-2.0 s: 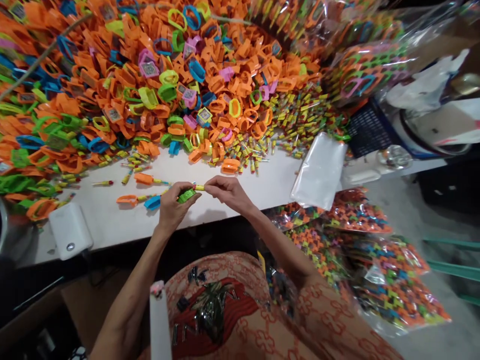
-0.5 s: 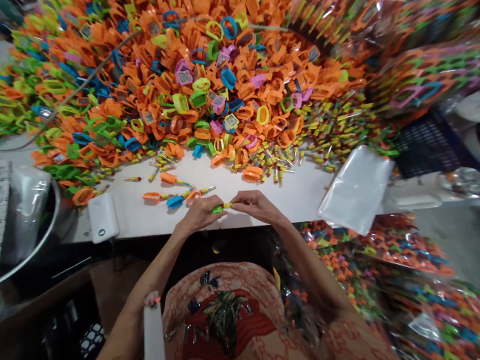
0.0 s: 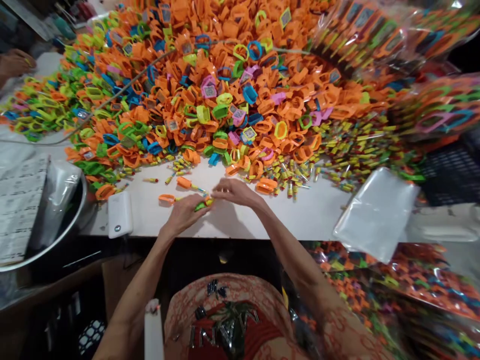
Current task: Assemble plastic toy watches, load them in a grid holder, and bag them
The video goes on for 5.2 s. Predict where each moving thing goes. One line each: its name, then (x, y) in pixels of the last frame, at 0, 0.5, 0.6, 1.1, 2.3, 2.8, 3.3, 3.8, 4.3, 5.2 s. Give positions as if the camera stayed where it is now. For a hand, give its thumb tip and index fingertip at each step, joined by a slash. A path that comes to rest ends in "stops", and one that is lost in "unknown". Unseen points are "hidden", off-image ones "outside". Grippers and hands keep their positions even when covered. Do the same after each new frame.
green toy watch: (200, 206) (180, 187) stops
blue toy watch: (215, 158) (215, 158) (215, 158) hidden (231, 201) (220, 208) (224, 217) (224, 218) (220, 225) hidden
small yellow stick: hidden hidden hidden hidden hidden (252, 196) (231, 208) (231, 209) (229, 218) hidden
left hand: (208, 207)/(206, 205) (169, 179)/(166, 174) (178, 176)/(178, 173) (216, 172)/(219, 167) (230, 199)/(229, 199) (220, 204)/(221, 205) (226, 214)/(227, 216) (226, 216)/(227, 219) (229, 220)/(224, 226) (235, 184)/(225, 181)
right hand: (209, 193)/(211, 192) (177, 171)/(176, 167) (186, 170)/(186, 169) (233, 180)/(230, 177) (235, 198)/(233, 195) (248, 199)/(246, 194) (233, 209)/(229, 207) (233, 212)/(230, 208) (229, 217)/(227, 218) (244, 189)/(244, 190)

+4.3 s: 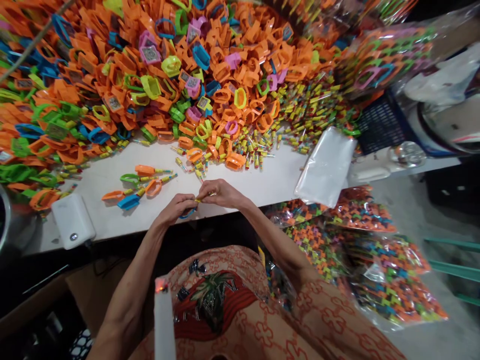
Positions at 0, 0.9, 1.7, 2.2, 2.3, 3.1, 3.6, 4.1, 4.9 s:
blue toy watch: (187, 210) hidden (155, 171) stops
small yellow stick: (198, 201) hidden (149, 159) stops
orange toy watch: hidden (195, 162) (194, 187) (186, 196) (189, 198) (189, 211) (174, 206) (161, 201) (161, 201)
small yellow stick: hidden (208, 165) (200, 177) (199, 184) (198, 187) (198, 197) hidden hidden hidden
orange toy watch: hidden hidden hidden hidden hidden hidden hidden (161, 138) (196, 180)
small yellow stick: hidden hidden hidden hidden hidden hidden hidden (199, 159) (204, 175)
left hand: (198, 203)/(194, 210) (198, 165)/(188, 164) (197, 187)/(194, 182) (188, 189)/(188, 190) (190, 192)/(192, 194) (200, 201)/(197, 208) (167, 174)/(166, 163) (173, 156)/(179, 150) (202, 180)/(195, 179)
right hand: (197, 200)/(196, 202) (208, 169)/(210, 170) (198, 178)/(201, 179) (199, 184)/(199, 182) (198, 186)/(197, 184) (197, 197)/(196, 199) (190, 173)/(184, 175) (197, 161)/(196, 159) (204, 175)/(202, 176)

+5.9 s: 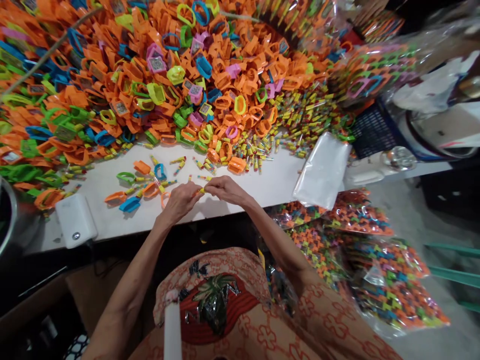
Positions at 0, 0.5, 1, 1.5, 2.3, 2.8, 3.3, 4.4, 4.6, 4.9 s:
orange toy watch: (197, 194) (180, 196) (185, 208) (166, 198) (136, 181) (136, 181) (136, 181) (136, 181) hidden hidden
small yellow stick: (203, 190) (188, 189) (192, 203) hidden hidden hidden hidden hidden hidden hidden
green toy watch: hidden hidden hidden hidden (196, 172) (192, 187) (194, 197) (179, 197) (164, 192) (144, 185)
small yellow stick: hidden hidden hidden hidden (207, 165) (198, 180) (201, 190) (187, 196) hidden hidden
left hand: (201, 194)/(201, 193) (191, 196)/(188, 178) (193, 206)/(190, 207) (182, 160)/(184, 152) (196, 165)/(193, 164) (192, 188)/(194, 185) (194, 198)/(198, 197) (188, 198)/(179, 204) (161, 182)/(154, 183) (188, 159)/(184, 151)
right hand: (205, 189)/(208, 196) (190, 189)/(192, 197) (191, 201)/(199, 208) (190, 179)/(187, 181) (203, 172)/(204, 168) (199, 180)/(197, 182) (200, 193)/(198, 190) (199, 197)/(194, 191) (207, 183)/(202, 181) (208, 178)/(205, 180)

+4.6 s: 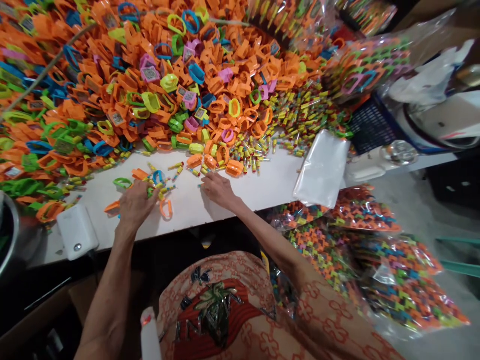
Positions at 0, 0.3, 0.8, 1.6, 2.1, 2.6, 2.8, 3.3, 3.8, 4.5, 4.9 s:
green toy watch: (161, 200) (143, 194) stops
orange toy watch: (195, 161) (195, 161) (196, 179) (194, 191) hidden hidden hidden hidden hidden hidden hidden
small yellow stick: hidden hidden (214, 173) (200, 187) hidden hidden hidden hidden hidden hidden hidden
orange toy watch: hidden hidden hidden hidden hidden hidden (204, 159) (194, 182) (187, 191) (191, 203) (190, 211)
small yellow stick: hidden hidden hidden hidden hidden hidden hidden (204, 179) (197, 187) (199, 193) (200, 198)
left hand: (160, 189)/(153, 191) (186, 165)/(182, 157) (203, 181)/(195, 180) (200, 193)/(198, 188) (173, 193)/(169, 190) (206, 160)/(209, 156) (204, 163)/(204, 160) (195, 180)/(190, 178) (191, 191)/(189, 189) (194, 206)/(197, 206) (199, 204)/(197, 209)
right hand: (206, 187)/(201, 186) (207, 183)/(204, 185) (213, 174)/(213, 169) (203, 188)/(203, 185) (203, 186)/(200, 176) (215, 175)/(210, 173) (216, 175)/(214, 174) (205, 181)/(206, 181) (201, 188)/(203, 189) (201, 190)/(202, 192) (201, 197)/(202, 197)

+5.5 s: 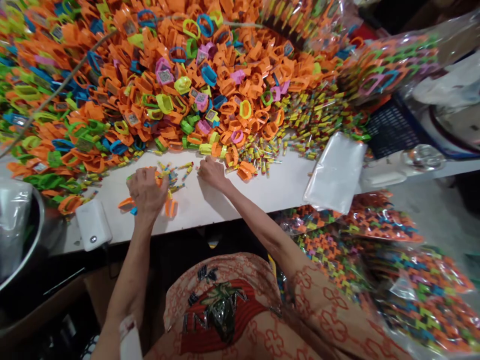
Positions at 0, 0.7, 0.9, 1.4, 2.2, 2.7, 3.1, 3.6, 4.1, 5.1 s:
yellow toy watch: (205, 149) (205, 149) (205, 149) (208, 159) (206, 191) (217, 207) (186, 168) stops
small yellow stick: hidden hidden hidden (229, 168) (216, 187) (223, 206) hidden hidden hidden (197, 170)
orange toy watch: hidden hidden hidden hidden hidden (216, 149) (216, 149) (224, 163) (216, 171) (210, 188)
small yellow stick: hidden hidden hidden hidden hidden hidden hidden hidden (228, 174) (219, 181)
left hand: (167, 178)/(162, 175) (213, 173)/(212, 172) (218, 171)/(218, 164) (212, 161)/(202, 161) (211, 191)/(207, 189) (220, 207)/(218, 207) (212, 167)/(217, 154) (223, 167)/(218, 165) (219, 174)/(214, 170) (214, 188)/(213, 190)
right hand: (201, 169)/(200, 169) (211, 163)/(214, 165) (219, 162)/(224, 167) (225, 170)/(230, 171) (213, 191)/(219, 190) (226, 211)/(227, 208) (235, 187)/(238, 181) (244, 181)/(245, 177) (218, 176)/(222, 173) (221, 178)/(225, 176)

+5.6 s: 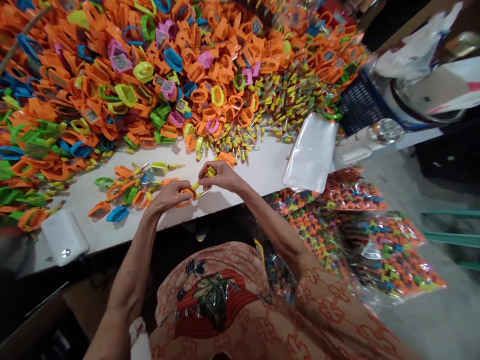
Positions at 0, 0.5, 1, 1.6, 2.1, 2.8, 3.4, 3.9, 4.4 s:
orange toy watch: (191, 142) (191, 142) (191, 142) (186, 151) (184, 179) (191, 183) (191, 186) (202, 202) (155, 169)
small yellow stick: hidden hidden hidden (213, 161) (195, 173) (201, 182) (200, 183) (207, 197) hidden
left hand: (192, 195)/(192, 199) (197, 197)/(192, 200) (160, 176)/(155, 172) (191, 155)/(184, 156) (194, 176)/(192, 176) (197, 184)/(198, 173) (198, 186)/(198, 178) (199, 202)/(196, 204) (200, 170)/(200, 159)
right hand: (195, 185)/(201, 178) (196, 188)/(200, 182) (201, 190)/(198, 185) (207, 165)/(211, 164) (190, 175)/(198, 172) (193, 179)/(201, 178) (192, 185)/(201, 183) (203, 205)/(207, 202) (224, 160)/(227, 158)

